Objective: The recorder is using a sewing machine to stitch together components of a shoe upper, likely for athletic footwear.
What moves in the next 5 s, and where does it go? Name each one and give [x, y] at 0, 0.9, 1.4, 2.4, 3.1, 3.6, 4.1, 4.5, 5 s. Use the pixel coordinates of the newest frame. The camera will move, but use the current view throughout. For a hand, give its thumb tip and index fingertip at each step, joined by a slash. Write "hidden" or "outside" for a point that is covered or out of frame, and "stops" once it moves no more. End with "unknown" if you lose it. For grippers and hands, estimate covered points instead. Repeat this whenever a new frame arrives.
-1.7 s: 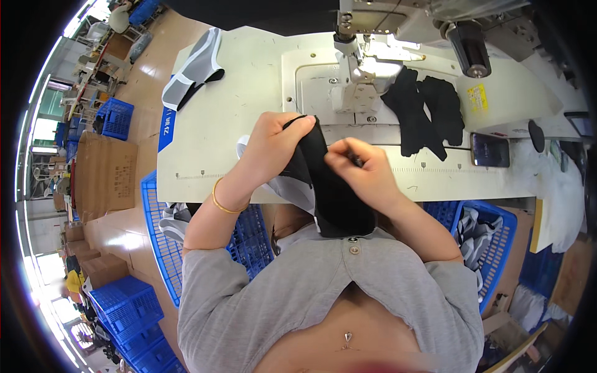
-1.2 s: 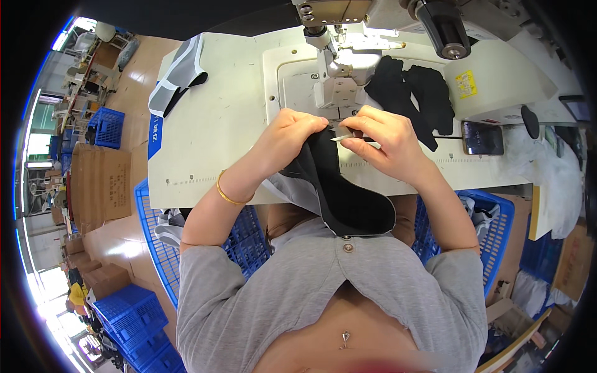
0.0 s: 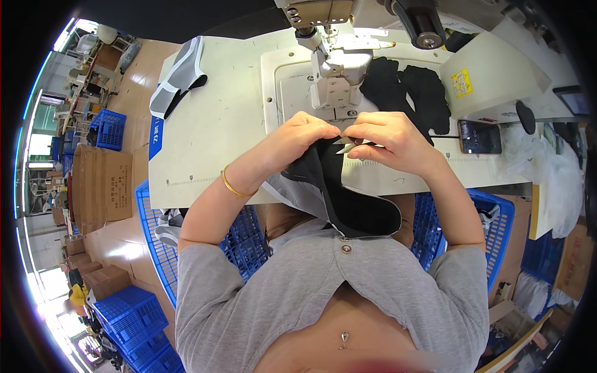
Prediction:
grey shoe upper with black lining: [328, 188] [322, 188] [324, 188] [327, 192] [326, 188] [334, 173] [326, 146] stops
metal thread snips: [348, 143] [352, 144] [355, 143] [357, 149] [386, 145] [370, 139] [340, 138] [340, 135] [341, 133]
left hand: [335, 129]/[338, 146] [328, 130]/[327, 149] [328, 133]/[330, 151] [340, 141]/[333, 158] [335, 134]/[334, 152] [323, 131]/[324, 140] [304, 120]/[310, 120] [308, 121]/[315, 123] [312, 124]/[319, 126]
right hand: [351, 156]/[353, 136] [348, 157]/[357, 137] [354, 160]/[361, 138] [358, 168]/[360, 146] [362, 155]/[366, 141] [354, 147]/[361, 138] [338, 149]/[350, 133] [337, 145]/[349, 130] [337, 142]/[348, 131]

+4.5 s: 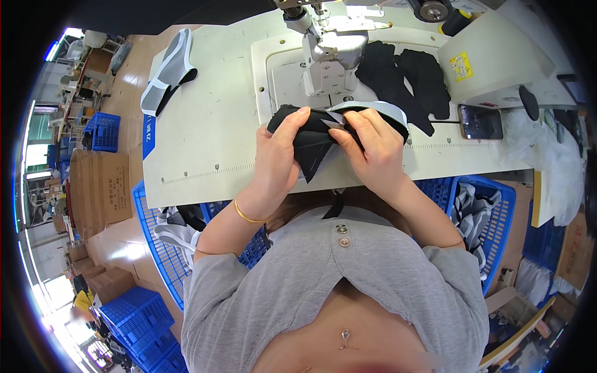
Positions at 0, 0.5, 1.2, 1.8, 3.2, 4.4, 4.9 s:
grey shoe upper with black lining: [322, 135] [323, 136] [320, 110] [322, 113] [314, 172] [318, 150] [141, 234]
metal thread snips: [337, 122] [338, 120] [350, 125] [355, 123] [348, 89] [320, 115] [317, 134]
left hand: [302, 109]/[310, 110] [306, 111]/[314, 113] [314, 142]/[320, 123] [317, 146]/[322, 125] [305, 160]/[325, 125] [306, 153]/[294, 97] [141, 237]/[142, 234]
right hand: [334, 132]/[346, 116] [333, 130]/[345, 117] [344, 137]/[349, 127] [344, 132]/[353, 123] [328, 98]/[330, 100] [321, 126]/[330, 114] [320, 141]/[319, 134]

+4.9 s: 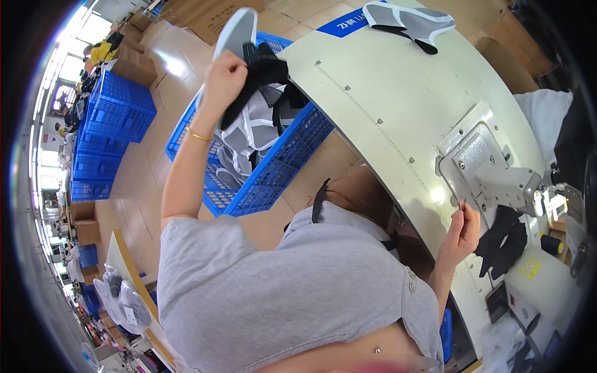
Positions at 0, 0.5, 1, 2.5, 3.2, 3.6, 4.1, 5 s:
grey shoe upper with black lining: [245, 65] [280, 100] hidden hidden hidden hidden hidden hidden
grey shoe upper with black lining: [409, 22] [409, 22] [406, 18] [429, 218] [438, 230] [436, 229] [421, 246] [421, 244]
metal thread snips: [462, 205] [447, 207] [437, 205] hidden [512, 254] [528, 275] [473, 238] [467, 235]
black fabric piece: [511, 248] [511, 248] [511, 248] [511, 248] [511, 242] [517, 258] [446, 221] [443, 217]
left hand: [243, 67]/[245, 66] [288, 128]/[280, 113] [422, 41]/[426, 35] [480, 191]/[463, 189] [478, 201]/[464, 205] [477, 194]/[466, 202] [476, 179]/[468, 202] [464, 203]/[465, 201]
right hand: [459, 211]/[461, 206] [441, 199]/[446, 196] [432, 194]/[436, 192] [500, 257]/[506, 256] [506, 254]/[513, 258] [527, 263]/[526, 264] [463, 229]/[455, 234] [459, 226]/[451, 229]

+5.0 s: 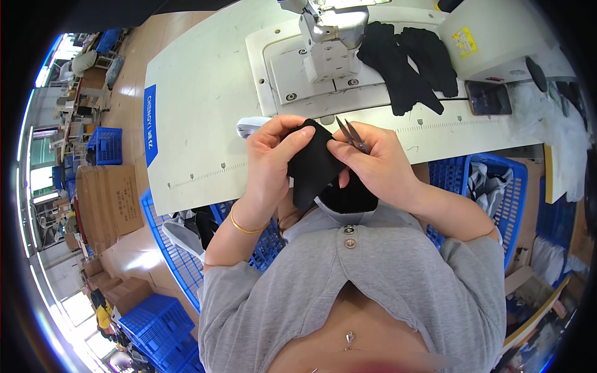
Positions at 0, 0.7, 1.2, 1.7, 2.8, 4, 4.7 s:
grey shoe upper with black lining: [338, 194] [337, 188] [334, 190] [330, 178] [305, 127] [309, 135] [307, 130]
metal thread snips: [353, 136] [356, 149] [359, 145] [351, 124] [372, 60] [373, 70] [375, 82]
black fabric piece: [312, 163] [303, 164] [301, 165] [292, 146] [285, 58] [279, 41] [279, 38]
left hand: [307, 131]/[310, 124] [301, 130]/[302, 122] [298, 131]/[299, 123] [298, 110]/[298, 106] [304, 23]/[298, 15] [307, 88]/[321, 58] [311, 83]/[320, 63]
right hand: [333, 146]/[334, 156] [336, 152]/[345, 141] [333, 157]/[341, 154] [325, 141]/[323, 137] [333, 64]/[330, 70] [337, 78]/[327, 73] [341, 87]/[331, 82]

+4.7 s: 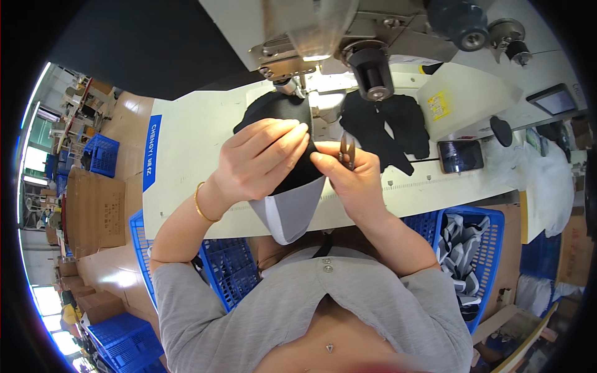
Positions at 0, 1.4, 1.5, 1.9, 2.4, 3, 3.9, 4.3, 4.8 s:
grey shoe upper with black lining: [287, 189] [288, 162] [287, 162] [284, 151] [250, 185] [275, 182] [279, 197] [278, 202] [284, 210]
metal thread snips: [346, 152] [346, 115] [345, 115] [347, 115] [325, 185] [311, 182] [385, 141] [377, 173] [323, 178]
black fabric piece: [273, 109] [298, 125] [297, 125] [266, 96] [265, 144] [292, 212] [313, 197] [314, 198] [337, 221]
black fabric piece: [372, 131] [372, 131] [372, 131] [372, 131] [372, 131] [372, 131] [372, 139] [374, 191] [308, 211]
left hand: [294, 151]/[302, 137] [284, 120]/[293, 102] [283, 120]/[292, 102] [269, 101]/[252, 81] [254, 152]/[258, 119] [287, 182]/[298, 171] [283, 169]/[281, 171] [284, 173]/[282, 174] [291, 179]/[296, 182]
right hand: [317, 156]/[310, 150] [318, 121]/[312, 121] [318, 121]/[312, 122] [323, 119]/[322, 125] [302, 181]/[306, 155] [310, 188]/[310, 167] [390, 147]/[385, 135] [364, 180]/[366, 170] [309, 189]/[311, 186]

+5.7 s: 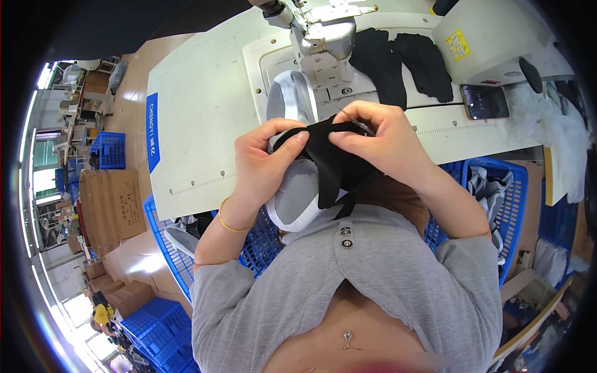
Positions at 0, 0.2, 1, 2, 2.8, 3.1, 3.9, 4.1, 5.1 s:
grey shoe upper with black lining: [297, 165] [293, 165] [287, 158] [242, 73] [241, 70] [230, 64] [234, 56] [229, 52] [255, 53]
metal thread snips: [356, 122] [372, 120] [383, 109] [358, 66] [354, 73] [341, 73] [345, 67] [341, 61] [328, 71]
black fabric piece: [326, 157] [326, 152] [321, 146] [294, 65] [292, 69] [270, 71] [257, 33] [247, 27] [280, 56]
left hand: [305, 136]/[307, 131] [300, 136]/[301, 131] [294, 131]/[295, 126] [265, 13]/[274, 7] [215, 2]/outside [166, 14]/[167, 10] [301, 85]/[304, 60] [295, 76]/[300, 54] [208, 52]/[221, 43]
right hand: [336, 138]/[340, 132] [346, 133]/[350, 123] [349, 118]/[355, 121] [324, 70]/[326, 73] [322, 76]/[324, 79] [311, 75]/[314, 81] [314, 68]/[309, 65] [311, 64]/[304, 62] [305, 71]/[308, 89]

